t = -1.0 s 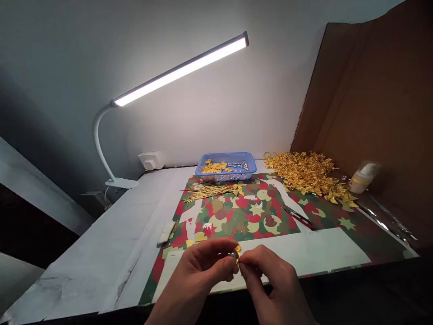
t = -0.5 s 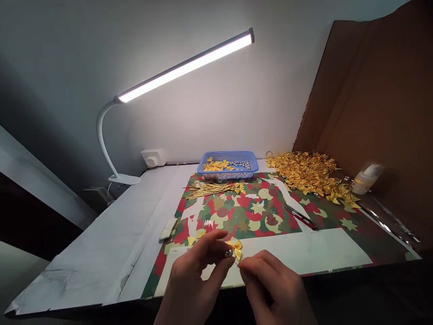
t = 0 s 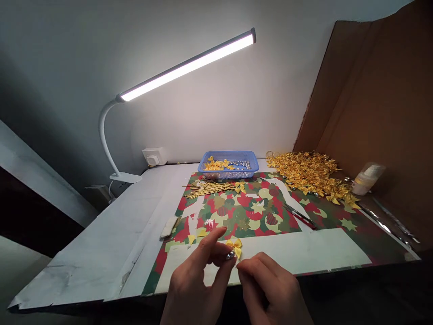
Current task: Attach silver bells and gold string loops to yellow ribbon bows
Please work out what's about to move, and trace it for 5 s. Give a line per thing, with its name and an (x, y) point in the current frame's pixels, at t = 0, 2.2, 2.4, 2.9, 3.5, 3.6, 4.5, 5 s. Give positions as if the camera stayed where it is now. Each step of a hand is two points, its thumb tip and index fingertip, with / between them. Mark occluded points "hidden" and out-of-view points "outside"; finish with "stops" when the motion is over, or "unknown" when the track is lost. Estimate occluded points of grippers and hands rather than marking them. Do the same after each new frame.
yellow ribbon bow with silver bell: (234, 249) (240, 289) (240, 285) (289, 319) outside outside (258, 323) (243, 320)
sewing needle with thread: (237, 265) (277, 262) (283, 255) (293, 268) (335, 293) (331, 291) hidden hidden
left hand: (226, 255)/(228, 230) (234, 269)/(239, 275) (236, 271)/(242, 274) (251, 277)/(264, 280) outside/(282, 321) outside/(281, 298) (257, 301)/(260, 323) (244, 296)/(241, 312)
right hand: (245, 271)/(237, 282) (310, 249)/(306, 256) (303, 237)/(300, 243) (322, 220)/(328, 236) (376, 252)/(412, 265) (367, 247)/(398, 255) unknown

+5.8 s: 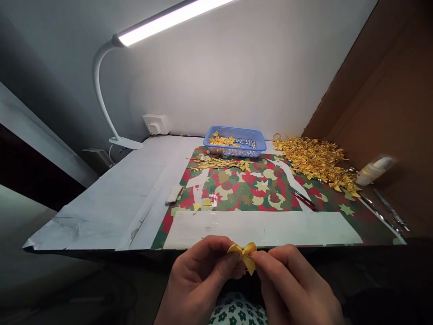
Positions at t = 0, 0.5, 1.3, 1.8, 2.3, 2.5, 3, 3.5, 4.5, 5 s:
yellow ribbon bow with silver bell: (244, 255) (243, 256) (244, 255) (248, 262) (253, 271) (254, 274) (256, 290) (257, 280) (252, 279) (254, 291)
sewing needle with thread: hidden hidden hidden hidden hidden (246, 251) (264, 245) (280, 240) (280, 271) hidden
left hand: (247, 251)/(242, 254) (241, 249)/(242, 254) (237, 257)/(238, 254) unknown
right hand: (265, 267)/(251, 259) (263, 265)/(250, 261) (258, 262)/(253, 265) unknown

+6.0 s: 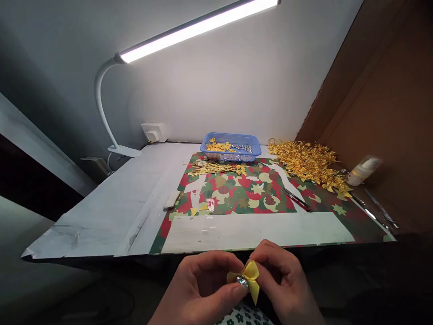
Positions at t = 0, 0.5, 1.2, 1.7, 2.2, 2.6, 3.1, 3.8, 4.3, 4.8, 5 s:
yellow ribbon bow with silver bell: (246, 280) (241, 269) (240, 253) (246, 218) (242, 217) stops
gold string loop: hidden hidden hidden hidden hidden hidden hidden (213, 157) (225, 147) (248, 215) (253, 223)
sewing needle with thread: hidden hidden hidden hidden (258, 203) (269, 206) (265, 201) (263, 203) (267, 206) (262, 210) (260, 212)
left hand: (252, 285)/(247, 275) (247, 272)/(241, 239) (226, 235)/(241, 240) (229, 206)/(229, 203) (209, 167)/(207, 170) (216, 164)/(215, 161) (217, 167)/(216, 163) (213, 157)/(212, 153) (227, 154)/(227, 164) unknown
right hand: (250, 262)/(251, 282) (255, 260)/(246, 250) (249, 248)/(252, 266) (256, 214)/(254, 225) (255, 206)/(250, 204) (274, 196)/(271, 190) (270, 198)/(265, 201) (266, 202)/(262, 203) (272, 196)/(268, 195) (257, 208)/(250, 219) (263, 214)/(255, 218)

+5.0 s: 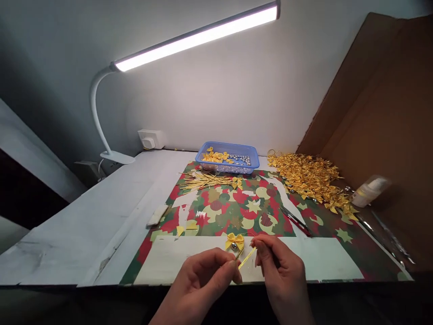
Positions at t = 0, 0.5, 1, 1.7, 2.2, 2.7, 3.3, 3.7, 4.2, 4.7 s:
gold string loop: (244, 257) (235, 278) (235, 282) (231, 292) (232, 293) (233, 297) (233, 302) (231, 302) (238, 299) (237, 301)
sewing needle with thread: (253, 242) (246, 249) (240, 257) (234, 262) (237, 262) (244, 269) (243, 274) (240, 279) (236, 271) (238, 278)
left hand: (237, 257)/(237, 283) (238, 271)/(237, 292) (240, 277)/(235, 317) (243, 285)/(233, 320) (242, 286)/(233, 322) (238, 295)/(233, 320) (237, 293)/(234, 323) (236, 284)/outside (241, 301)/outside (239, 302)/outside
right hand: (257, 244)/(248, 247) (249, 272)/(237, 257) (240, 280)/(229, 264) (235, 283)/(224, 265) (239, 289)/(228, 271) (248, 289)/(232, 287) (246, 289)/(235, 288) (244, 295)/(234, 296) (242, 303)/(230, 295) (242, 296)/(242, 313)

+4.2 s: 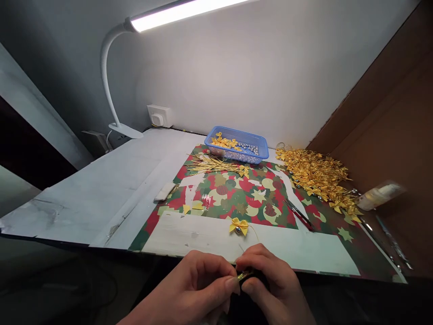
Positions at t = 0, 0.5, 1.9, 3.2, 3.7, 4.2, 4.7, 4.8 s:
yellow ribbon bow with silver bell: (238, 227) (238, 227) (238, 227) (238, 227) (238, 227) (236, 230) (232, 240) (232, 240)
gold string loop: (244, 275) (240, 277) (230, 244) (232, 246) (234, 246) (230, 246) stops
sewing needle with thread: (242, 250) (241, 257) (246, 233) (238, 241) (239, 241) (242, 222) hidden hidden
left hand: (247, 277)/(237, 302) (242, 278)/(239, 299) (231, 236)/(228, 251) (232, 243)/(238, 258) (237, 241)/(243, 253) (232, 236)/(232, 246) (225, 243)/(228, 255) (227, 243)/(229, 257)
right hand: (247, 279)/(235, 271) (245, 273)/(244, 288) (245, 221)/(244, 232) (241, 243)/(237, 252) (242, 244)/(236, 252) (244, 223)/(240, 231) (242, 232)/(240, 242) (241, 237)/(241, 247)

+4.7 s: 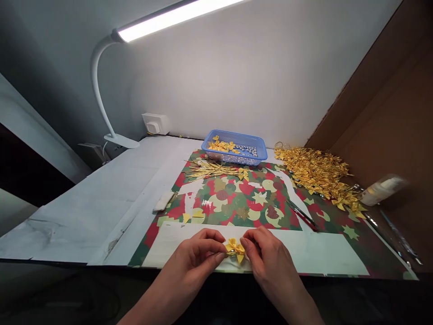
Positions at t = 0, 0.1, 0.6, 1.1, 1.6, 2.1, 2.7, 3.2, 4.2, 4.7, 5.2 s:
yellow ribbon bow with silver bell: (235, 250) (234, 250) (235, 258) (239, 266) (233, 266) (230, 267) (233, 268) (240, 263) (224, 270) (225, 274) (227, 278)
gold string loop: (231, 255) (231, 256) (237, 264) (236, 273) (231, 275) (230, 276) (230, 268) (232, 265) (227, 263) (224, 271) (220, 280)
sewing needle with thread: hidden hidden hidden (243, 250) (245, 248) (244, 249) (247, 246) (247, 247) (235, 275) (237, 276) (239, 277)
left hand: (228, 252)/(232, 265) (230, 252)/(233, 267) (232, 261)/(237, 275) (234, 266)/(243, 284) (227, 273)/(240, 290) (228, 275)/(239, 286) (227, 279)/(237, 268) (229, 272)/(234, 272) (223, 259)/(213, 259) unknown
right hand: (245, 238)/(243, 249) (244, 244)/(245, 254) (249, 250)/(246, 262) (254, 264)/(244, 261) (245, 272)/(237, 276) (245, 268)/(237, 280) (249, 267)/(237, 275) (249, 270)/(235, 277) (244, 285)/(231, 294) unknown

